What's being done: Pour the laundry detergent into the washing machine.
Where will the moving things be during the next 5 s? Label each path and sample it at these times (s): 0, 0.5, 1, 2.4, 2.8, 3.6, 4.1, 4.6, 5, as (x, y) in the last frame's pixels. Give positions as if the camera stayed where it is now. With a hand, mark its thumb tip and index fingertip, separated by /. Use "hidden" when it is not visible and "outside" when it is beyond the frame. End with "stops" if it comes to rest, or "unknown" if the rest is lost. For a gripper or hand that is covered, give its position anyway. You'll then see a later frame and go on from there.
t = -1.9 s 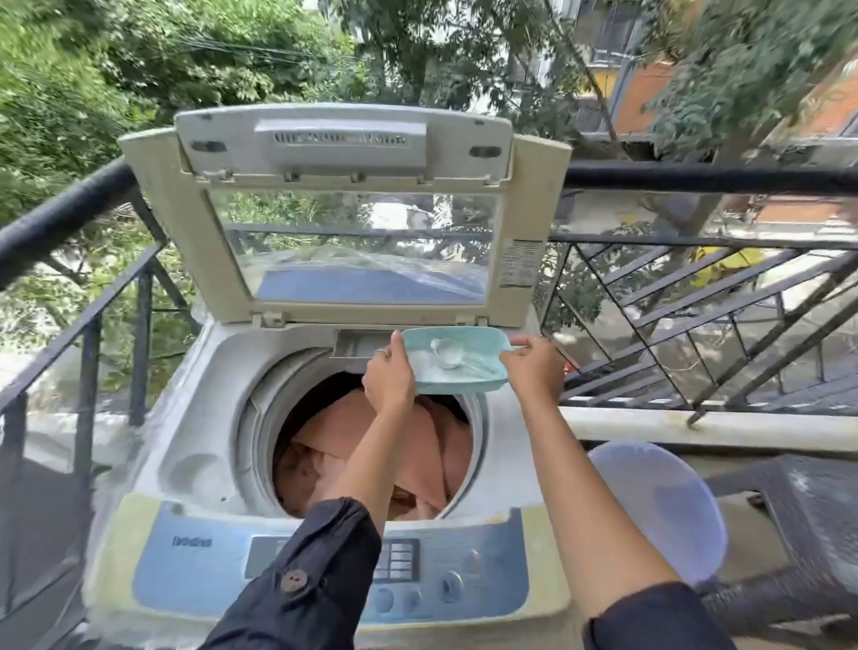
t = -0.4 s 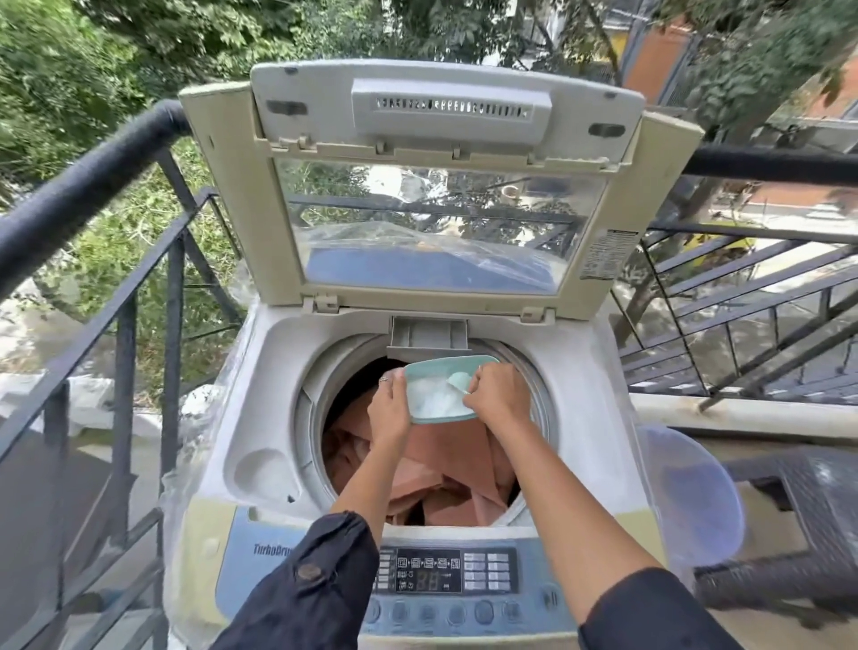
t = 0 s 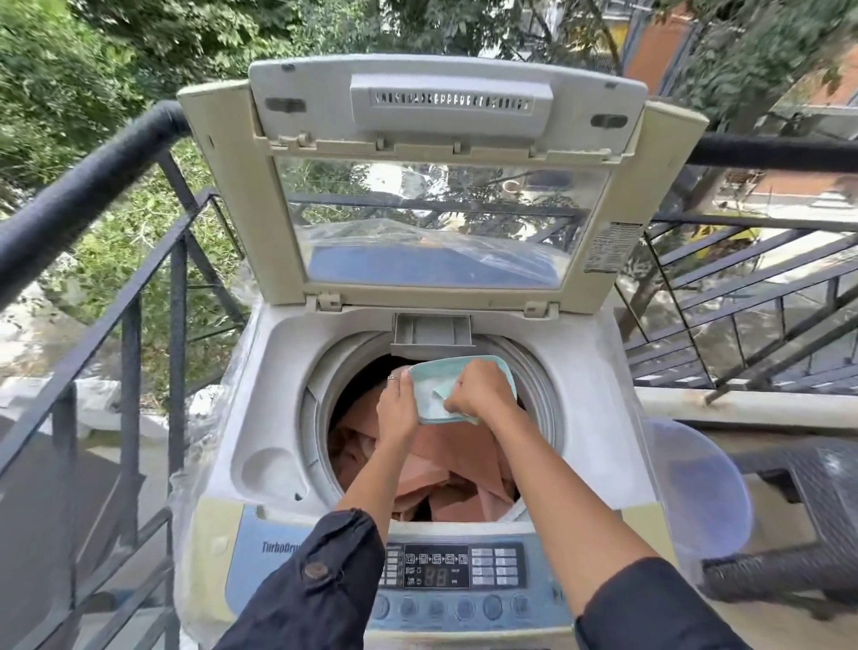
teal plastic detergent tray: (456, 389) (448, 394) (446, 396) (446, 403) (444, 399) (442, 380) (460, 374) (543, 382) (684, 420)
small pale green scoop: (445, 397) (429, 410) (439, 381) (449, 288) (448, 279) (435, 350) outside stops
left hand: (403, 372)/(415, 373) (397, 374)/(416, 375) (393, 369)/(404, 370) (392, 372)/(406, 376) (390, 367)/(406, 372) (385, 355)/(398, 361) (400, 351)/(407, 358) (488, 344)/(484, 363) (628, 374)/(623, 400)
right hand: (442, 400)/(465, 396) (432, 412)/(447, 405) (442, 389)/(448, 386) (464, 304)/(461, 304) (462, 295)/(460, 297) (449, 360)/(454, 356) (508, 356)/(524, 352) (602, 383)/(600, 389) (761, 430)/(749, 435)

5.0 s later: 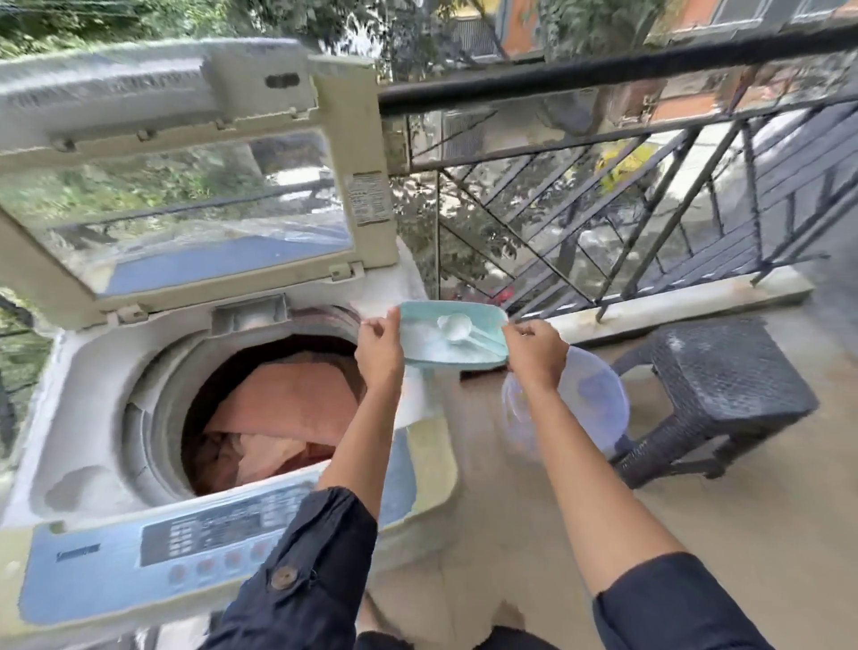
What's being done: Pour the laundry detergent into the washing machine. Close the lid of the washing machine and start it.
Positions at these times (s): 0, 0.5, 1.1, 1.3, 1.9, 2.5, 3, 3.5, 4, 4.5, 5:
teal plastic detergent tray: (452, 334) (593, 327) (713, 308) (733, 316) (715, 352) stops
left hand: (391, 306)/(395, 330) (552, 303)/(543, 312) (679, 282)/(678, 284) (696, 293)/(701, 300) (695, 341)/(700, 333) (683, 337)/(684, 331) (716, 293)/(715, 291) (746, 243)/(741, 251) (699, 246)/(689, 247) (571, 288)/(566, 283) (369, 311)/(366, 304)
right hand: (510, 324)/(508, 332) (657, 332)/(651, 336) (769, 330)/(760, 337) (784, 343)/(774, 349) (735, 382)/(729, 386) (732, 373)/(741, 389) (772, 325)/(766, 331) (802, 258)/(783, 271) (768, 263)/(752, 265) (629, 296)/(620, 291) (452, 295)/(447, 295)

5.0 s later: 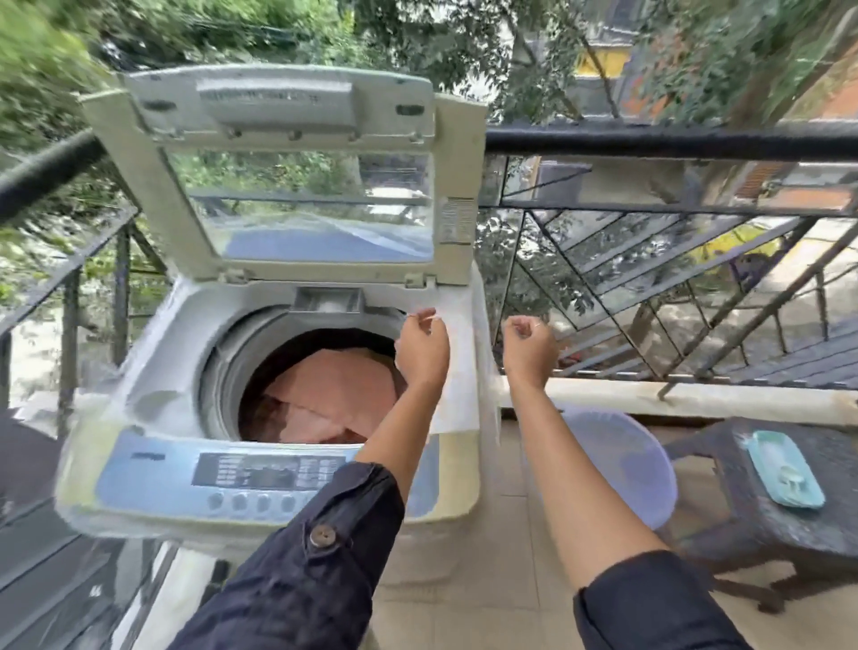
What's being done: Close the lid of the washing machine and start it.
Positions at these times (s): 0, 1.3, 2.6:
left hand: (432, 319)/(431, 313) (252, 317)/(277, 328) (265, 280)/(294, 295)
right hand: (512, 324)/(507, 323) (359, 317)/(370, 329) (352, 294)/(349, 291)

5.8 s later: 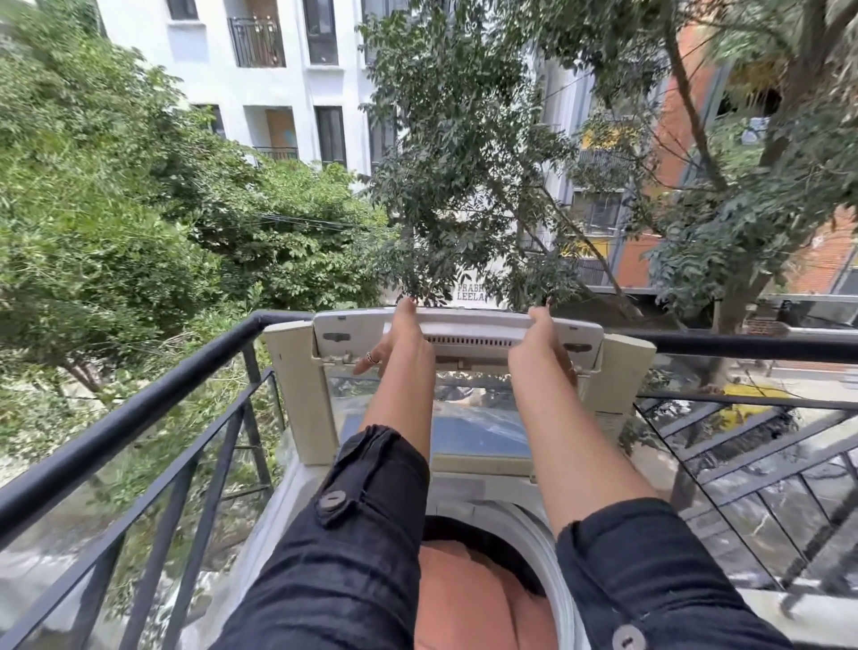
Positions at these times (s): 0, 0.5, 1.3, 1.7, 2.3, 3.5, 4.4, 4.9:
washing machine lid with window: (463, 391) (458, 440) (448, 547) (449, 552) (445, 560) stops
left hand: (352, 305)/(377, 334) (398, 396)/(340, 430) (356, 636)/outside outside outside outside outside outside
right hand: (528, 304)/(552, 363) (542, 406)/(552, 423) outside outside outside outside outside outside

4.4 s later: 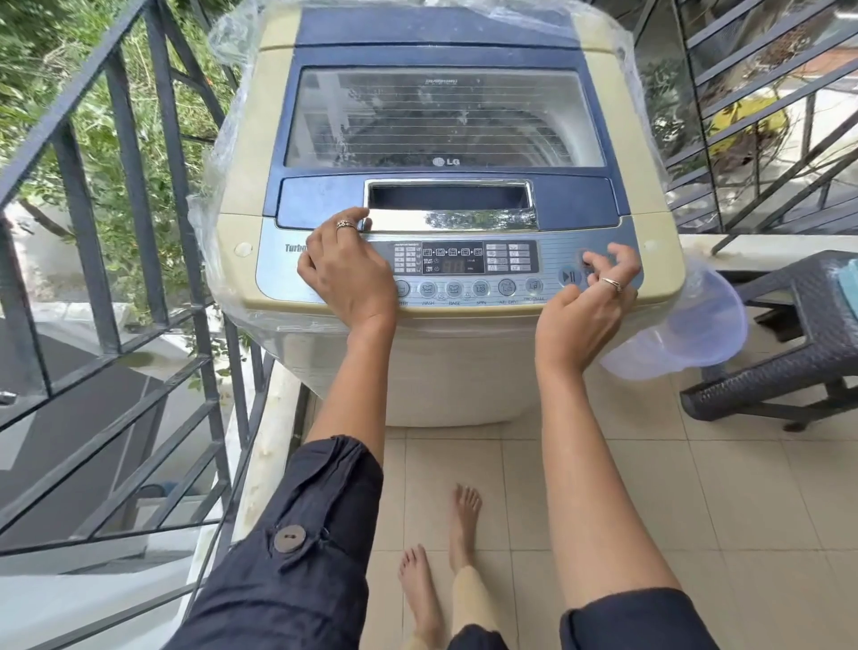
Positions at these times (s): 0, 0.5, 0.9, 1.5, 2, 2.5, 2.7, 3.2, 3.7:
left hand: (353, 238)/(361, 214) (354, 248)/(358, 213) (350, 249)/(356, 212) (351, 244)/(356, 212) (349, 247)/(355, 211) (348, 250)/(353, 211) stops
right hand: (581, 306)/(607, 250) (590, 295)/(606, 241) (584, 290)/(608, 241) (577, 273)/(598, 248) stops

